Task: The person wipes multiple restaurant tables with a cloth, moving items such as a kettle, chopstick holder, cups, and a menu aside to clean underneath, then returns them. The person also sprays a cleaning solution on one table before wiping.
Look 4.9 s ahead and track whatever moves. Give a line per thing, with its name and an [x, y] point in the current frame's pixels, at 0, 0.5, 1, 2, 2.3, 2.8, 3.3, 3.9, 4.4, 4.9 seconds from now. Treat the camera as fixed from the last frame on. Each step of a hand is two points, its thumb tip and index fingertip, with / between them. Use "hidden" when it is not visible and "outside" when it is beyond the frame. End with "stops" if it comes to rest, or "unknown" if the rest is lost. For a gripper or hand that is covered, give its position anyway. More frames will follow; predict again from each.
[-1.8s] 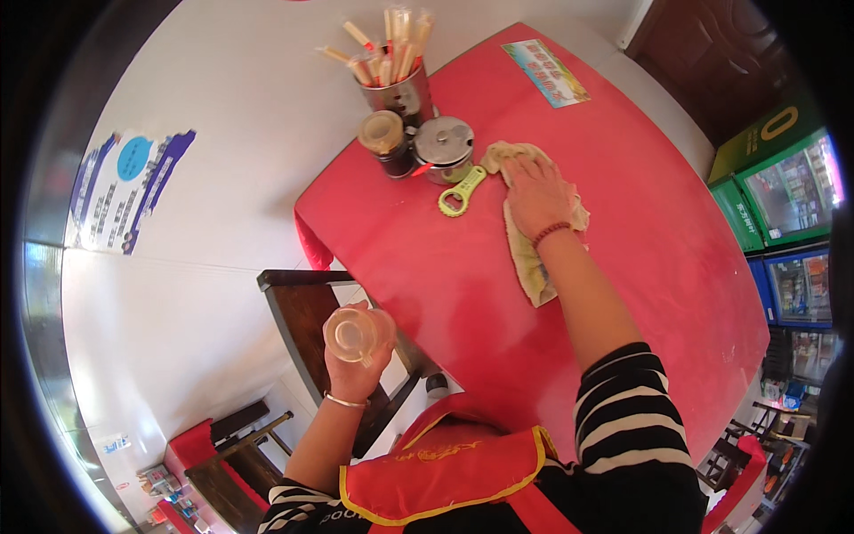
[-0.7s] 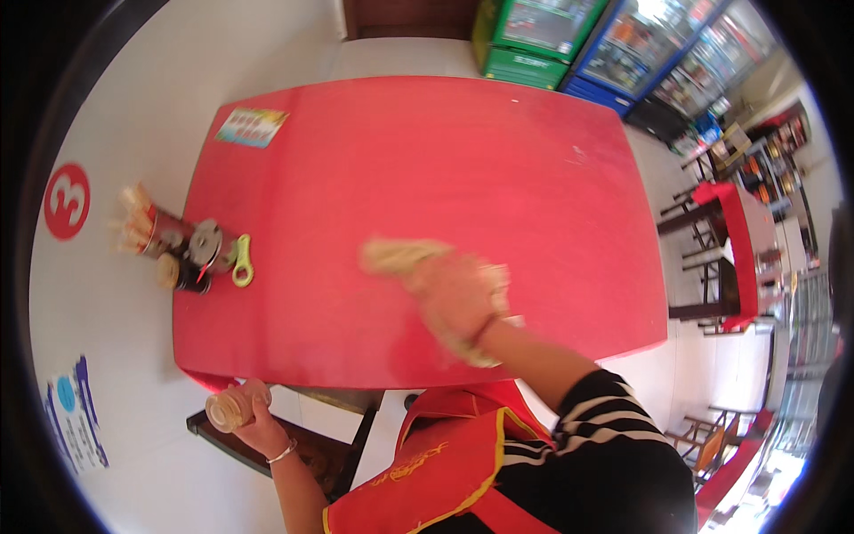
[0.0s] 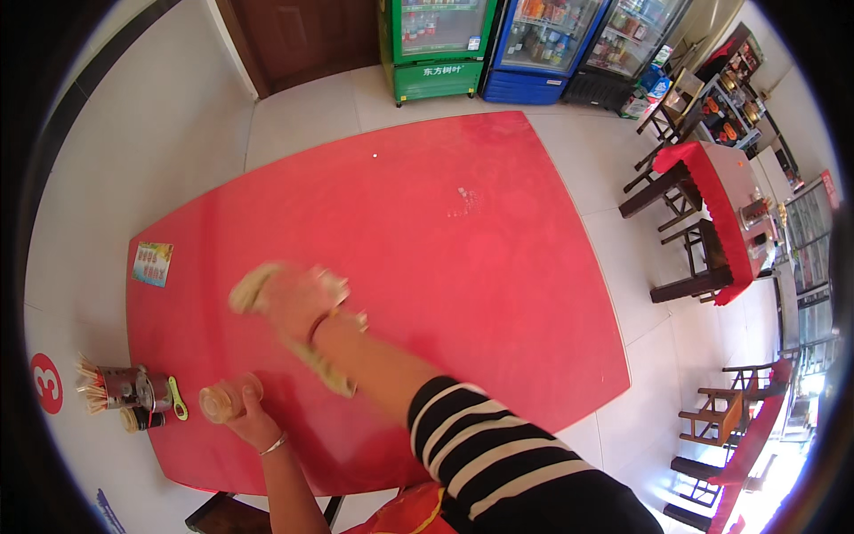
yellow and pink cleaning cloth: [294, 310] [581, 275] [370, 217] [523, 141] [329, 185] [524, 123] [273, 195] [499, 146] [489, 153] [489, 153]
clear plastic jar: [228, 398] [236, 387] [246, 388] [247, 401] [245, 398] [238, 406] [240, 405] [246, 393] stops
left hand: [247, 387]/[221, 380] [251, 377]/[225, 376] [267, 378]/[242, 374] [267, 390]/[242, 381] [267, 389]/[239, 380] [258, 394]/[234, 386] [260, 395]/[236, 386] [268, 385]/[242, 373] stops
right hand: [283, 304]/[282, 291] [597, 237]/[602, 239] [380, 250]/[380, 231] [496, 142]/[504, 140] [319, 213]/[328, 203] [502, 123]/[513, 123] [265, 220]/[274, 197] [454, 151]/[469, 138] [397, 174]/[407, 161] [404, 164]/[413, 154]

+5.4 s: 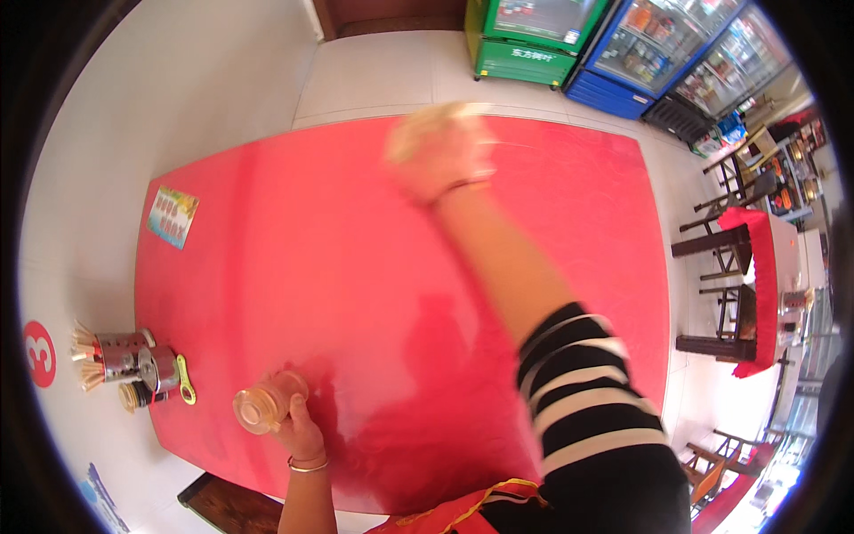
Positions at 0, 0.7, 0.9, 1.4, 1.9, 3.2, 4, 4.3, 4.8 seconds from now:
yellow and pink cleaning cloth: [440, 133] [649, 226] [652, 367] [364, 452] [681, 339] [581, 415] [235, 398] [354, 464] [339, 395]
clear plastic jar: [268, 403] [239, 379] [243, 365] [250, 343] [244, 358] [251, 508] [200, 507] [193, 499] [193, 490]
left hand: [294, 397]/[267, 376] [264, 371]/[248, 358] [267, 361]/[250, 348] [279, 344]/[250, 326] [265, 352]/[231, 336] [277, 513]/[239, 484] [211, 505]/[189, 486] [201, 493]/[182, 479] [202, 482]/[183, 469]
right hand: [423, 159]/[437, 152] [628, 249]/[644, 235] [631, 390]/[652, 373] [381, 484]/[367, 460] [669, 355]/[674, 351] [571, 435]/[584, 420] [236, 440]/[232, 427] [377, 497]/[364, 492] [335, 448]/[327, 423]

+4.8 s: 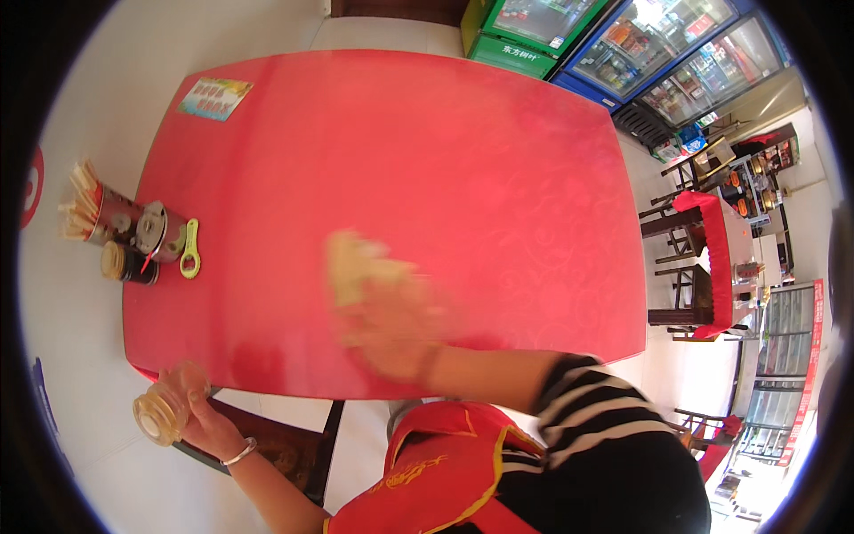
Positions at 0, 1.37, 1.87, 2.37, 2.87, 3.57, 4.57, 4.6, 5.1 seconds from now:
yellow and pink cleaning cloth: [367, 274] [579, 256] [520, 274] [520, 274] [542, 264] hidden hidden hidden [689, 340]
clear plastic jar: [169, 403] [243, 350] [268, 364] [294, 377] [346, 306] [640, 307] [721, 298] [719, 299] [719, 266]
left hand: [185, 386]/[160, 376] [276, 349]/[234, 318] [309, 364]/[263, 324] [330, 375]/[297, 337] [386, 316]/[357, 274] [638, 331]/[643, 293] [718, 314]/[719, 297] [717, 313]/[719, 296] [718, 280]/[720, 261]
right hand: [360, 329]/[354, 300] [584, 298]/[584, 276] [589, 325]/[599, 309] [605, 332]/[605, 329] [513, 279]/[522, 255] [555, 495]/[555, 493] [569, 479]/[560, 485] [565, 480]/[558, 485] [692, 340]/[686, 349]

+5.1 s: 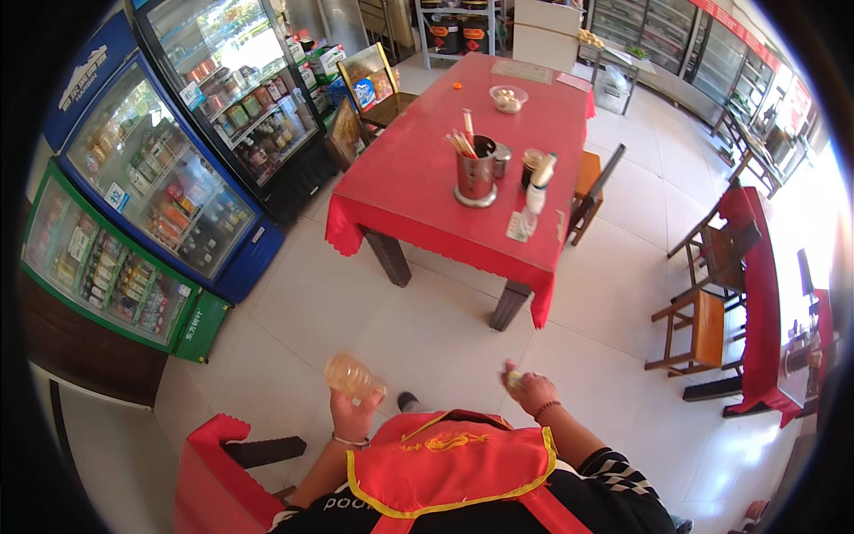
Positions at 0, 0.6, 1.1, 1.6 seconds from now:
yellow and pink cleaning cloth: [514, 378] [393, 200] [416, 173] [438, 125]
clear plastic jar: [354, 378] [256, 291] [272, 208] [294, 163]
left hand: [376, 394]/[352, 364] [270, 297]/[251, 279] [282, 212]/[272, 203] [300, 168]/[298, 163]
right hand: [512, 381]/[526, 385] [415, 188]/[433, 171] [391, 171]/[416, 160] [418, 118]/[435, 113]

